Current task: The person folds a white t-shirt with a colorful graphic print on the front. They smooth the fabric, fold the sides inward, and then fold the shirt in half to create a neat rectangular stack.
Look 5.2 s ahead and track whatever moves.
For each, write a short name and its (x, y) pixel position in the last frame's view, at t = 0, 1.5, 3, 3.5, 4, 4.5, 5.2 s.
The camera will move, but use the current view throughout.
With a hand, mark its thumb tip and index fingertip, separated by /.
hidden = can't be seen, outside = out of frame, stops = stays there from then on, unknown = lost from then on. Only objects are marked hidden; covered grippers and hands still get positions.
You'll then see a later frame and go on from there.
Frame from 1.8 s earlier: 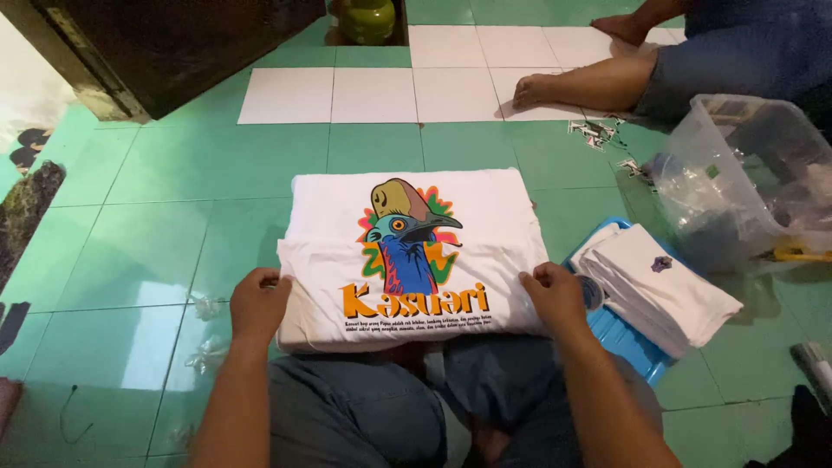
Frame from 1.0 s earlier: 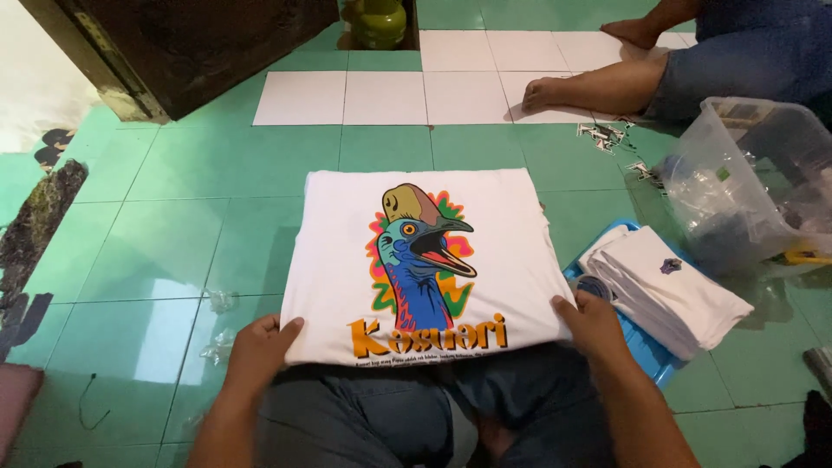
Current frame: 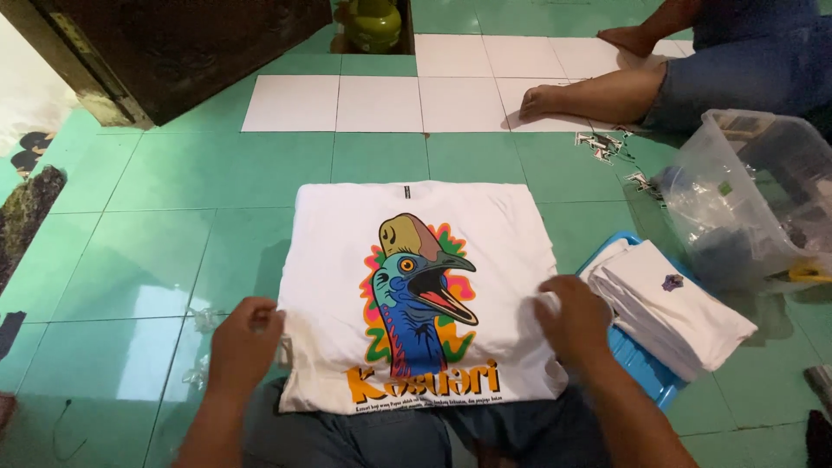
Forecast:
white t-shirt with cassowary print: (419, 294) (422, 291) (411, 282) (413, 238) (420, 274) (420, 309) (425, 321)
left hand: (280, 313)/(278, 308) (375, 180)/(377, 182) (299, 157)/(294, 160) (290, 98)/(279, 104) (275, 242)/(273, 241) (271, 362)/(272, 353) (285, 288)/(272, 277)
right hand: (539, 301)/(540, 292) (462, 182)/(461, 176) (516, 161)/(515, 165) (531, 101)/(536, 102) (557, 241)/(557, 238) (580, 331)/(578, 320) (554, 265)/(557, 266)

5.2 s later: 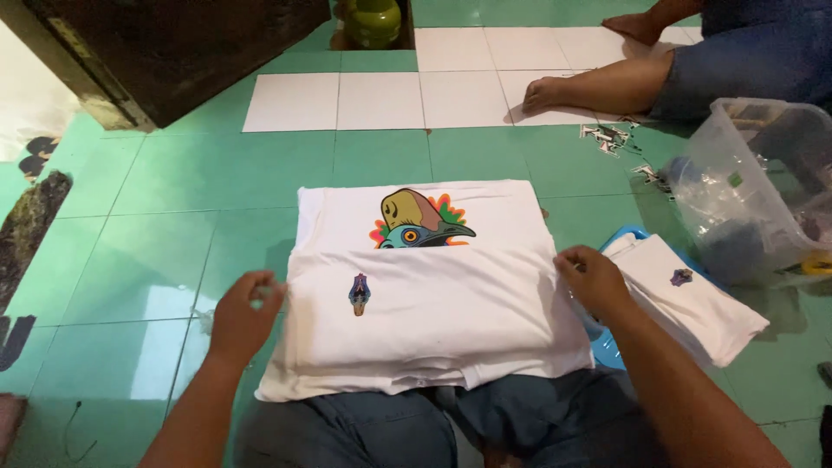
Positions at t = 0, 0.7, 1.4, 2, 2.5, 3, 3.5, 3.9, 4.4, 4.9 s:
white t-shirt with cassowary print: (426, 319) (425, 314) (421, 271) (422, 260) (426, 257) (425, 257) (428, 265) (427, 271) stops
left hand: (285, 287)/(271, 277) (289, 247)/(293, 254) (289, 182)/(288, 191) (294, 177)/(291, 182) (313, 289)/(321, 277) (301, 275)/(297, 277) (293, 333)/(288, 330) (280, 363)/(290, 348) (293, 366)/(288, 350) (349, 272)/(346, 258)
right hand: (557, 260)/(561, 260) (560, 241)/(559, 248) (550, 185)/(549, 192) (532, 170)/(538, 171) (550, 260)/(541, 251) (560, 267)/(558, 260) (583, 313)/(581, 304) (591, 340)/(585, 336) (584, 347)/(576, 332) (535, 224)/(540, 214)

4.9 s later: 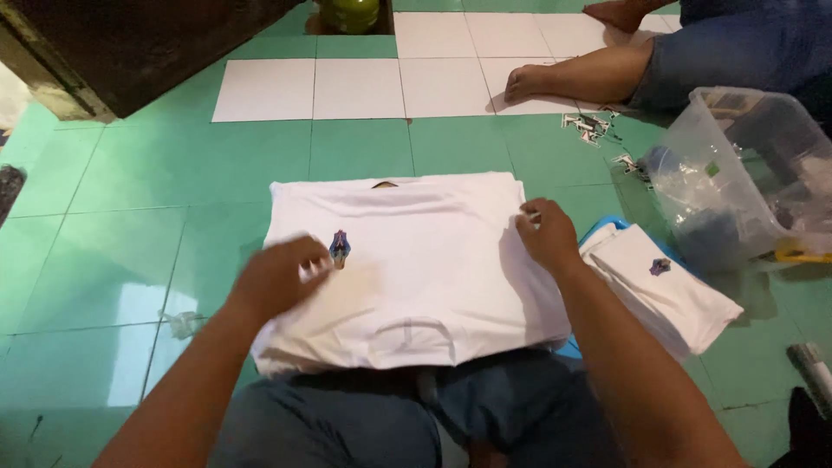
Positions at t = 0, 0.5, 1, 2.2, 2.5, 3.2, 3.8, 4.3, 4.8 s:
left hand: (327, 275)/(323, 260) (290, 300)/(277, 307) (294, 185)/(293, 188) (275, 179)/(273, 185) (268, 180)/(264, 184) (265, 271)/(262, 275) (275, 342)/(277, 323) (260, 343)/(254, 337) (257, 359)/(258, 345)
right hand: (519, 220)/(523, 210) (516, 189)/(524, 186) (522, 179)/(520, 181) (520, 172)/(519, 173) (521, 168)/(524, 173) (492, 299)/(489, 264) (550, 312)/(542, 303) (555, 310)/(550, 305) (559, 331)/(552, 324)

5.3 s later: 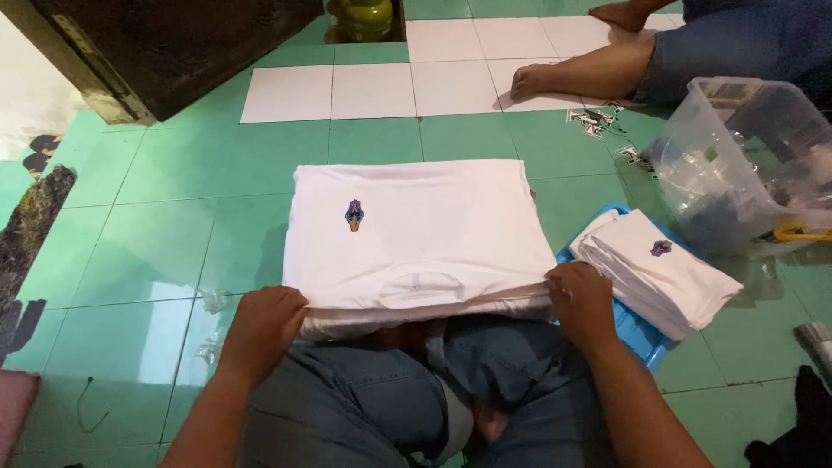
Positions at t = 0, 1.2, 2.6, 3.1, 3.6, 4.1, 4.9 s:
left hand: (306, 310)/(304, 309) (387, 262)/(371, 231) (328, 181)/(314, 168) (314, 182)/(303, 170) (316, 181)/(305, 170) (314, 181)/(305, 170) (320, 183)/(306, 164)
right hand: (552, 281)/(548, 276) (446, 269)/(455, 234) (496, 177)/(517, 163) (500, 175)/(515, 154) (439, 211)/(437, 182) (404, 202)/(411, 176) (500, 181)/(511, 164)

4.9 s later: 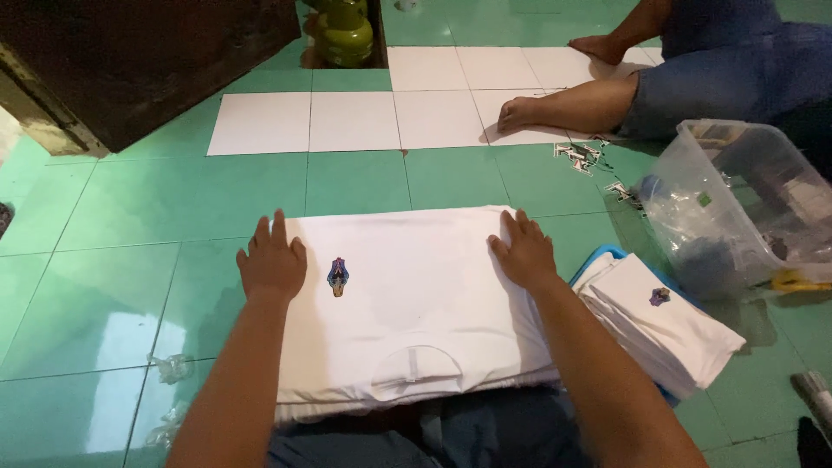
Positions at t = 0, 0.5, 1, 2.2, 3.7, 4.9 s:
white t-shirt with cassowary print: (408, 302) (407, 305) (410, 305) (408, 352) (404, 297) (399, 302)
left hand: (294, 242)/(279, 218) (296, 222)/(298, 221) (290, 229)/(290, 227) (242, 417)/(249, 407) (271, 220)/(266, 221) (478, 227)/(471, 216)
right hand: (494, 236)/(505, 215) (502, 215)/(497, 208) (512, 219)/(510, 213) (572, 361)/(565, 356) (516, 211)/(520, 209) (564, 357)/(540, 352)

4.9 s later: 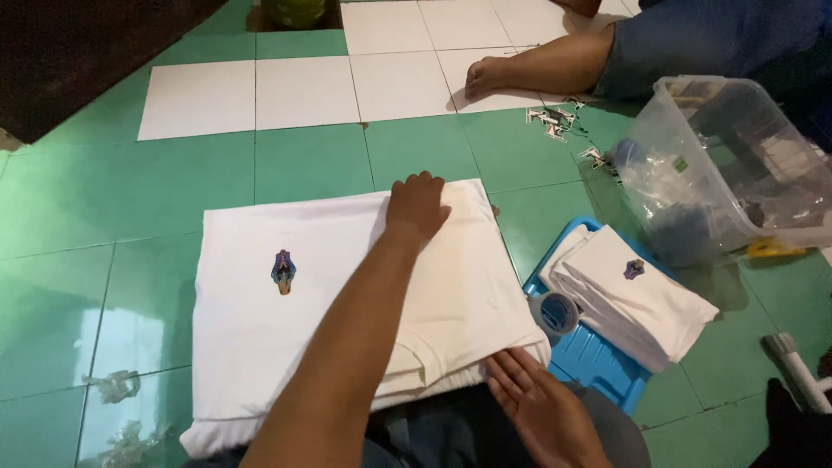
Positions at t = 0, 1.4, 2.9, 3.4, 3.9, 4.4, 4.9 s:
left hand: (444, 207)/(437, 195) (463, 196)/(459, 168) (336, 212)/(341, 211) (340, 233)/(334, 232) (331, 249)/(333, 253) (336, 208)/(337, 205) (332, 206)/(336, 205)
right hand: (534, 355)/(510, 346) (520, 331)/(516, 318) (376, 429)/(365, 416) (385, 440)/(376, 400) (387, 434)/(376, 402) (399, 451)/(390, 401) (390, 397)/(388, 387)

